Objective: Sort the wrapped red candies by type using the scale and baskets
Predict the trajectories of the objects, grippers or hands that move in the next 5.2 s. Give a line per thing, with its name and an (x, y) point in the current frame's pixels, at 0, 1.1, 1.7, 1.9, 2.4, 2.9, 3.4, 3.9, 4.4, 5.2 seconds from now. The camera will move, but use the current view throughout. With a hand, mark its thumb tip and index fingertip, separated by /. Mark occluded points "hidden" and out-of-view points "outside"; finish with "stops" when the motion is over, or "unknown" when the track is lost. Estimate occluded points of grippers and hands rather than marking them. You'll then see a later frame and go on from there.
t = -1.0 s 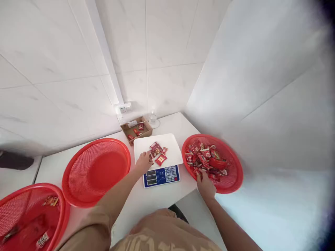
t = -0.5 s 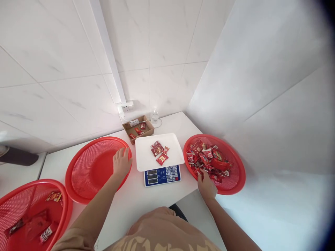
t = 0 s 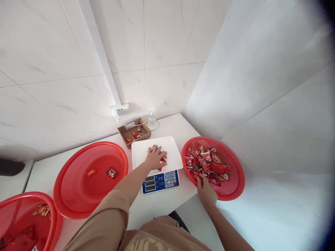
large red square packet: hidden hidden hidden hidden (215, 165) (162, 151) stops
small red candy: hidden hidden (154, 153) (151, 145) stops
red candy with white label: hidden hidden hidden hidden hidden hidden hidden hidden (186, 166) (148, 165)
handful of red candies: (160, 159) (128, 155) (107, 179) stops
left hand: (167, 164)/(166, 153) (130, 156)/(131, 151) (125, 181)/(121, 173) (122, 183)/(118, 174) (129, 180)/(127, 171) (131, 181)/(127, 172) (131, 182)/(127, 173) (131, 183)/(128, 174) (130, 185)/(128, 175) (129, 189)/(128, 178)
right hand: (199, 179)/(200, 174) (199, 179)/(200, 175) (169, 163)/(171, 151) (198, 161)/(205, 155) (221, 169)/(221, 167) (180, 157)/(180, 150) (202, 175)/(204, 168) (205, 177)/(204, 172) (187, 166)/(188, 163) (167, 164)/(168, 154)

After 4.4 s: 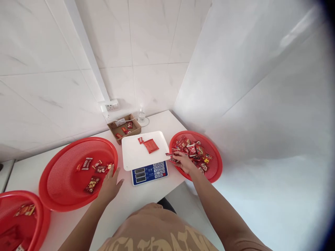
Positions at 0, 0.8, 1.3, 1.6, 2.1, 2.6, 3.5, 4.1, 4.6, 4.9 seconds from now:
red candy with white label: (170, 154) (135, 155) stops
yellow and red candy: hidden hidden hidden hidden hidden hidden hidden (160, 151) (140, 154) (140, 154)
left hand: (121, 178)/(119, 169) (119, 182)/(118, 172) (119, 183)/(118, 173) (118, 183)/(118, 172) (119, 184)/(118, 173) (118, 183)/(118, 173) (118, 182)/(117, 173) (118, 183)/(118, 173) (116, 188)/(117, 176) (116, 187)/(117, 175)
right hand: (173, 156)/(174, 154) (155, 156)/(156, 147) (153, 153)/(155, 146) (177, 152)/(181, 145) (185, 164)/(186, 161) unknown

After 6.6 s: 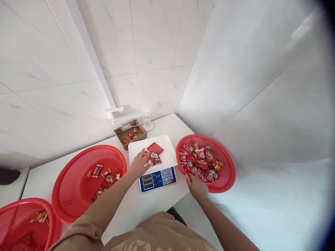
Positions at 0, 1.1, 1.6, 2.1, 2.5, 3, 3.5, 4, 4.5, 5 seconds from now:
red plastic basket: (89, 183) (89, 183) (89, 183) (89, 183) (89, 183) (92, 190) (94, 198) (97, 205) stops
handful of red candies: (107, 183) (107, 183) (107, 183) (107, 183) (107, 183) (107, 183) (107, 183) (106, 209) (84, 202) (88, 198)
dark red candy with white lettering: (97, 171) (97, 171) (97, 171) (97, 171) (97, 171) (97, 171) (97, 171) (97, 171) (97, 171) (114, 181)

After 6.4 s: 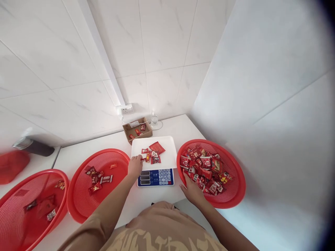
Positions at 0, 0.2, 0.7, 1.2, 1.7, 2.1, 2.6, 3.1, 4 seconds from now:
red candy with white label: (142, 158) (144, 164) (154, 178) (160, 172) (165, 165) (160, 155) hidden hidden (164, 158)
left hand: (141, 162)/(144, 159) (144, 166)/(146, 163) (155, 180)/(153, 173) (158, 170)/(155, 172) (151, 166)/(151, 164) (152, 166)/(154, 157) (149, 168)/(151, 161) (152, 160)/(150, 150) (143, 170)/(142, 162)
right hand: (183, 184)/(184, 173) (181, 184)/(183, 172) (174, 179)/(174, 169) (162, 171)/(165, 176) (166, 165)/(167, 170) (164, 160)/(160, 153) (161, 162)/(158, 156) (163, 154)/(163, 149) (165, 157)/(162, 152)

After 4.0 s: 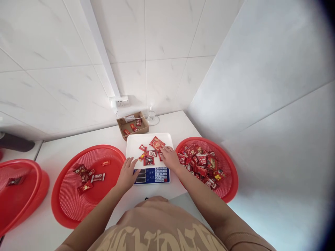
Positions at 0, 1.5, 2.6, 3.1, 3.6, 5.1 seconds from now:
red plastic basket: (89, 186) (89, 186) (89, 186) (89, 186) (89, 186) (81, 190)
large red square packet: (157, 144) (157, 144) (160, 171) (155, 173) (155, 173) (176, 155)
left hand: (138, 169)/(137, 160) (154, 142)/(153, 143) (157, 163)/(156, 163) (156, 166)/(154, 168) (157, 165)/(154, 168) (58, 183)/(48, 180)
right hand: (161, 155)/(159, 149) (175, 171)/(176, 162) (163, 166)/(161, 167) (157, 172)/(160, 175) (158, 170)/(159, 173) (173, 155)/(172, 154)

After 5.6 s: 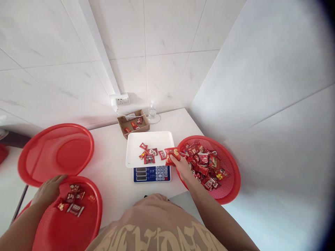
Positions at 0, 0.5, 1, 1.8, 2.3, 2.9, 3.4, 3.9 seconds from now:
red plastic basket: (60, 220) (32, 222) (31, 219) stops
large red square packet: (172, 155) (166, 143) (166, 142) (166, 144) (166, 144) (166, 144) (165, 143) (155, 147)
small red candy: (143, 146) (143, 146) (143, 146) hidden hidden (112, 144) (105, 159) (105, 159)
red candy with white label: (162, 155) (162, 155) (162, 155) (162, 155) (162, 155) (162, 155) (162, 155) (156, 146)
dark red candy packet: (149, 160) (149, 160) (149, 160) (150, 159) (151, 154) (149, 152) (149, 152) (150, 149)
left hand: (59, 189)/(68, 177) (63, 175)/(71, 164) (131, 162)/(126, 152) (152, 163)/(148, 146) (154, 156)/(154, 146) (118, 143)/(115, 138) (146, 154)/(144, 145) (154, 154)/(156, 148)
right hand: (170, 155)/(169, 156) (167, 144)/(167, 145) (161, 152)/(161, 144) (174, 167)/(176, 157) (173, 169)/(174, 159) (173, 169)/(174, 159) (164, 151)/(162, 142) (155, 153)/(151, 146)

